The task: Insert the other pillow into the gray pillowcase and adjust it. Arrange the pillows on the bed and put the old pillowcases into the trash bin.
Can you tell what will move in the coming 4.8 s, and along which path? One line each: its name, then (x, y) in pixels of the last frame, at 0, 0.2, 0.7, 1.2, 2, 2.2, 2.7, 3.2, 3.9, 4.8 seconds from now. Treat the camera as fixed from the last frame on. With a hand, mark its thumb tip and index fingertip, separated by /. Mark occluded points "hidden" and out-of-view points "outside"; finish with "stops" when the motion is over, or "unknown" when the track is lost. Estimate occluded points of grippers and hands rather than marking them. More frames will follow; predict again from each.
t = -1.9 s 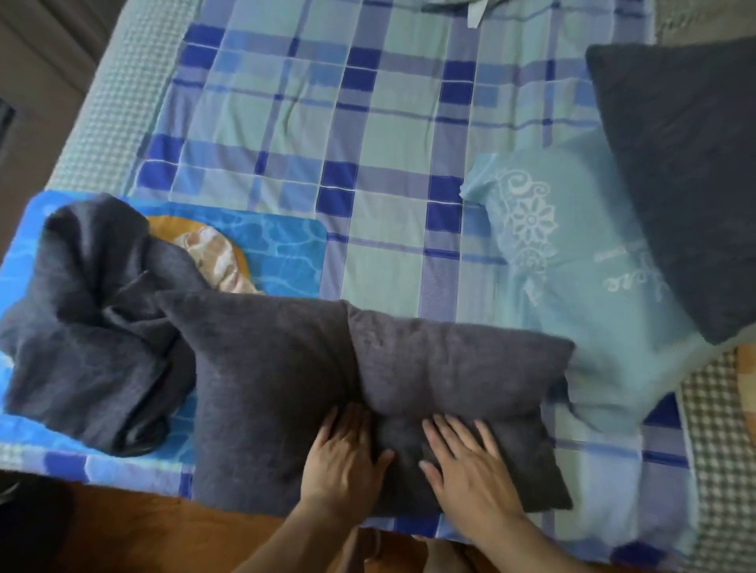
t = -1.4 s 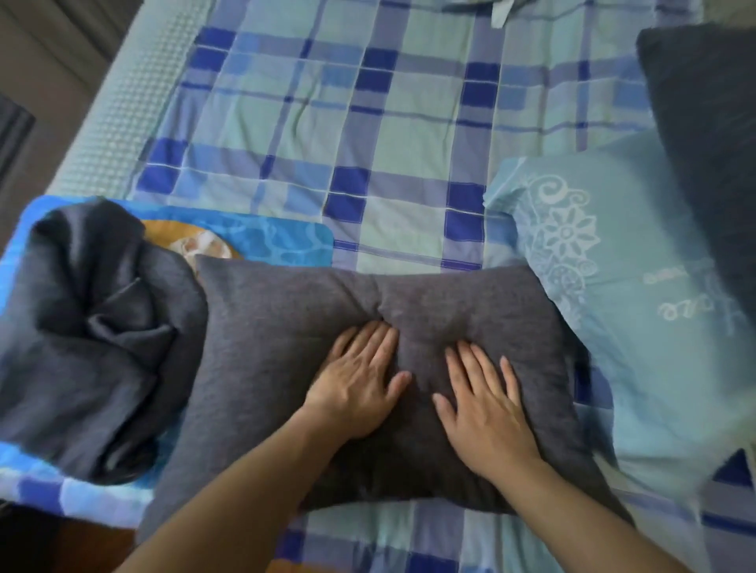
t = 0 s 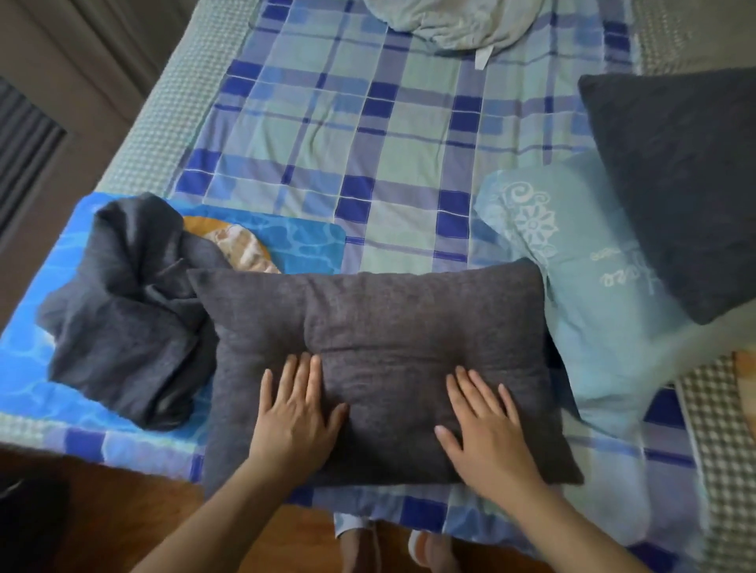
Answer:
gray pillow: (380, 376) (378, 367) (366, 375) (365, 216) (364, 108) stops
gray pillow: (683, 183) (683, 183) (683, 183) (683, 183) (683, 183) (683, 183) outside (587, 335) (363, 388) (377, 393)
left hand: (340, 396)/(308, 355) (402, 376)/(396, 326) (253, 389)/(217, 418) (161, 152)/(106, 171) (430, 189)/(432, 184) (547, 175)/(542, 195) outside (560, 351)/(498, 283) (284, 308)/(272, 305) (187, 403)/(184, 433)
right hand: (440, 419)/(452, 371) (484, 380)/(497, 346) (476, 393)/(503, 378) (584, 140)/(578, 185) (589, 261)/(580, 263) outside/(739, 307) outside outside (404, 394)/(444, 334) (388, 407)/(423, 354)

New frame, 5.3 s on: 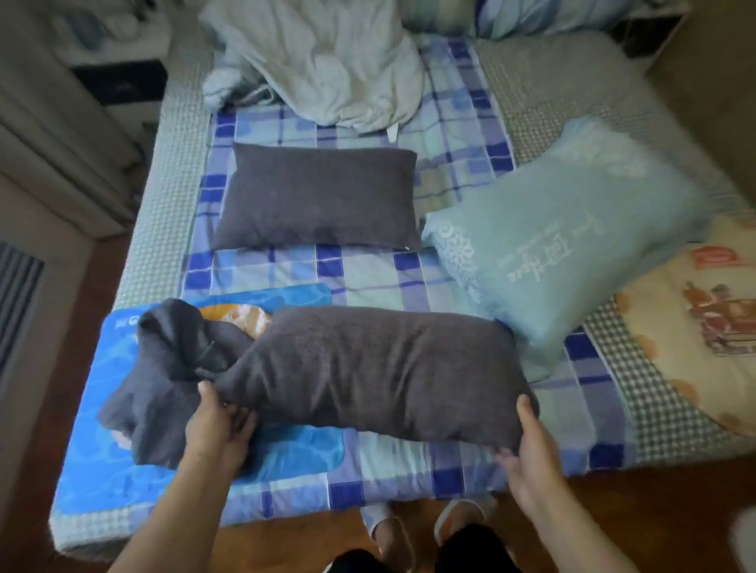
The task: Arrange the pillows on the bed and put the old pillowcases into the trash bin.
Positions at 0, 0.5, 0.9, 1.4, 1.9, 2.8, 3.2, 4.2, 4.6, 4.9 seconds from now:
gray pillow: (378, 372) (363, 248) (366, 332) (389, 390) (390, 394) (397, 408) (386, 373) (396, 390) (385, 357) (404, 413)
left hand: (217, 373)/(240, 381) (147, 188)/(152, 195) (157, 366)/(175, 392) (409, 358)/(405, 329) (392, 400)/(385, 373) (377, 432)/(351, 427) (372, 334)/(348, 322) (394, 408)/(373, 397) (385, 329)/(366, 330) (411, 474)/(386, 476)
right hand: (516, 392)/(506, 392) (593, 168)/(557, 198) (551, 367)/(539, 385) (419, 329)/(424, 307) (429, 288)/(438, 265) (425, 414)/(437, 403) (400, 326)/(412, 313) (446, 415)/(450, 402) (425, 344)/(428, 335) (460, 461)/(469, 443)

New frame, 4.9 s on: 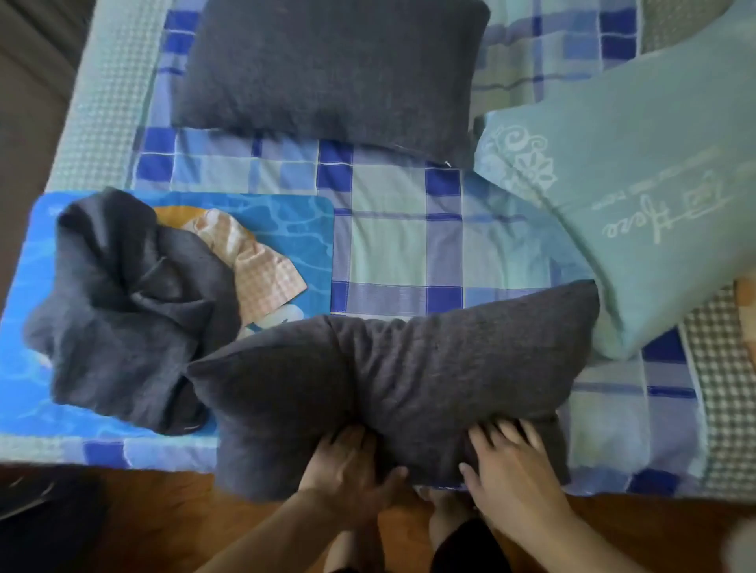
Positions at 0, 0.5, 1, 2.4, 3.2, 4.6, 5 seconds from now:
gray pillow: (402, 396) (393, 375) (381, 323) (308, 6) outside stops
light blue pillow with white print: (644, 189) (644, 189) (644, 189) (644, 189) (711, 164) (665, 279) (641, 281)
left hand: (397, 480)/(365, 468) (320, 437)/(301, 423) (323, 299)/(306, 299) (250, 18)/outside (600, 207)/(564, 229) (676, 293)/(641, 251) (658, 299)/(641, 255)
right hand: (466, 480)/(481, 451) (416, 452)/(426, 420) (379, 327)/(397, 296) (409, 32)/(440, 13) outside outside outside

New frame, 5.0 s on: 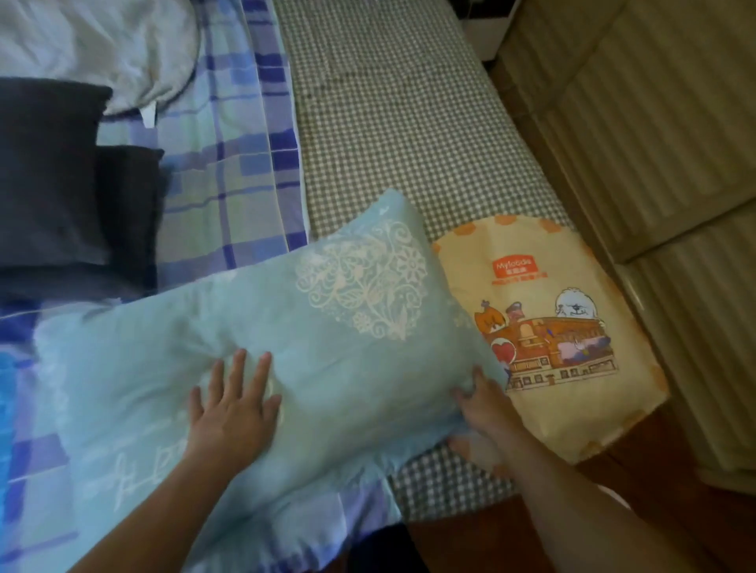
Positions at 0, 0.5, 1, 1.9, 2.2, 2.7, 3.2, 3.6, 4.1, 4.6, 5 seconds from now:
light blue pillow with white print: (266, 378) (286, 368) (296, 365) (328, 350) (319, 357) (324, 347) (296, 388) (326, 278) (319, 196) (302, 180) (302, 180)
left hand: (274, 393)/(263, 354) (233, 410)/(221, 369) (244, 415)/(235, 373) (64, 460)/(54, 478) outside (177, 396)/(165, 370) (109, 428)/(72, 461) (92, 152)/(76, 192) (243, 230)/(219, 220) (147, 458)/(151, 463) outside
right hand: (459, 384)/(478, 369) (496, 344)/(493, 345) (470, 284)/(464, 283) (285, 339)/(297, 308) (257, 354)/(270, 319) (236, 364)/(226, 326) (374, 314)/(418, 298) (465, 165)/(477, 189) (463, 213)/(468, 193) (300, 361)/(303, 378) outside

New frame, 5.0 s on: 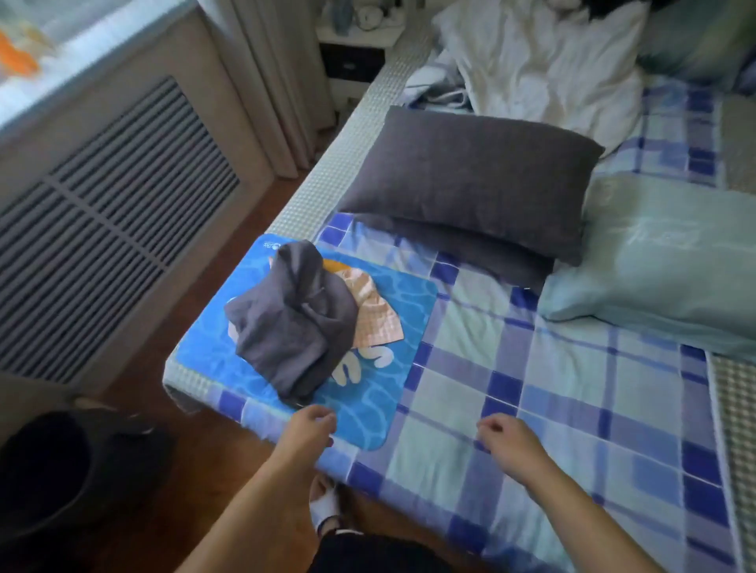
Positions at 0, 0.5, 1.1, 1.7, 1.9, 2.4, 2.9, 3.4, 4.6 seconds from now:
gray pillowcase: (295, 319) (301, 320) (344, 305) (405, 328) (400, 320) (93, 257) (113, 354) (113, 354) outside
gray pillowcase: hidden hidden hidden (303, 317) (289, 316) outside outside outside outside
pink checkered pillowcase: (372, 310) (372, 310) (372, 310) (372, 310) (372, 310) (372, 310) (372, 310) (328, 310) (22, 391)
left hand: (338, 419)/(335, 420) (279, 377)/(274, 370) (200, 268)/(205, 253) (287, 328)/(277, 334) (243, 315)/(245, 314) outside outside outside outside
right hand: (483, 432)/(481, 447) (318, 423)/(309, 429) (360, 228)/(362, 209) (413, 357)/(403, 346) (403, 317)/(399, 299) outside (37, 410)/(36, 411) (229, 350)/(235, 344) outside

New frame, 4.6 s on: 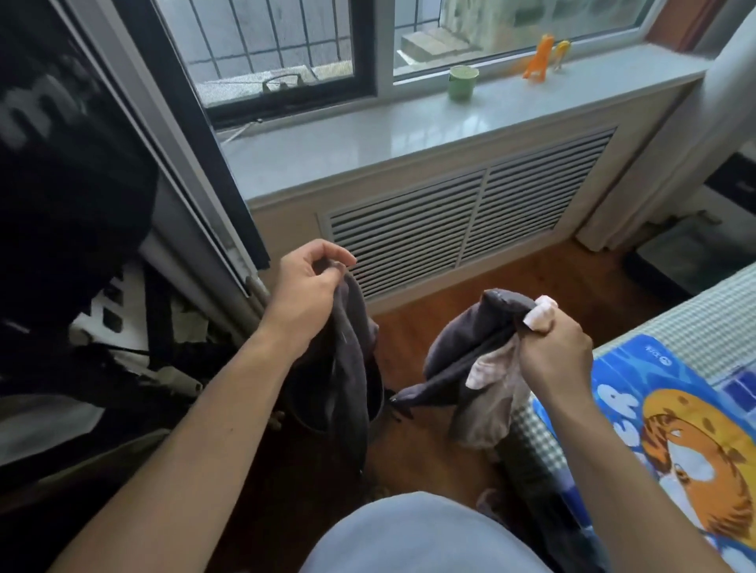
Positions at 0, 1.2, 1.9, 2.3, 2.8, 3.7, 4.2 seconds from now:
gray pillowcase: (467, 343) (421, 343) (324, 338) (330, 364) hidden hidden hidden
gray pillowcase: (340, 360) (329, 391) hidden hidden hidden hidden hidden
pink checkered pillowcase: (494, 388) (467, 399) (453, 379) (461, 372) (432, 353) (331, 383) (335, 365)
left hand: (339, 264)/(355, 263) (354, 352)/(346, 339) (330, 271)/(338, 271) (324, 336)/(332, 326) (445, 375)/(429, 332) (316, 362)/(318, 353) (316, 375)/(321, 354)
right hand: (531, 319)/(527, 325) (473, 312)/(464, 315) (487, 306)/(485, 324) (474, 312)/(475, 326) (417, 285)/(410, 296) (413, 386)/(414, 381) (420, 386)/(416, 385)

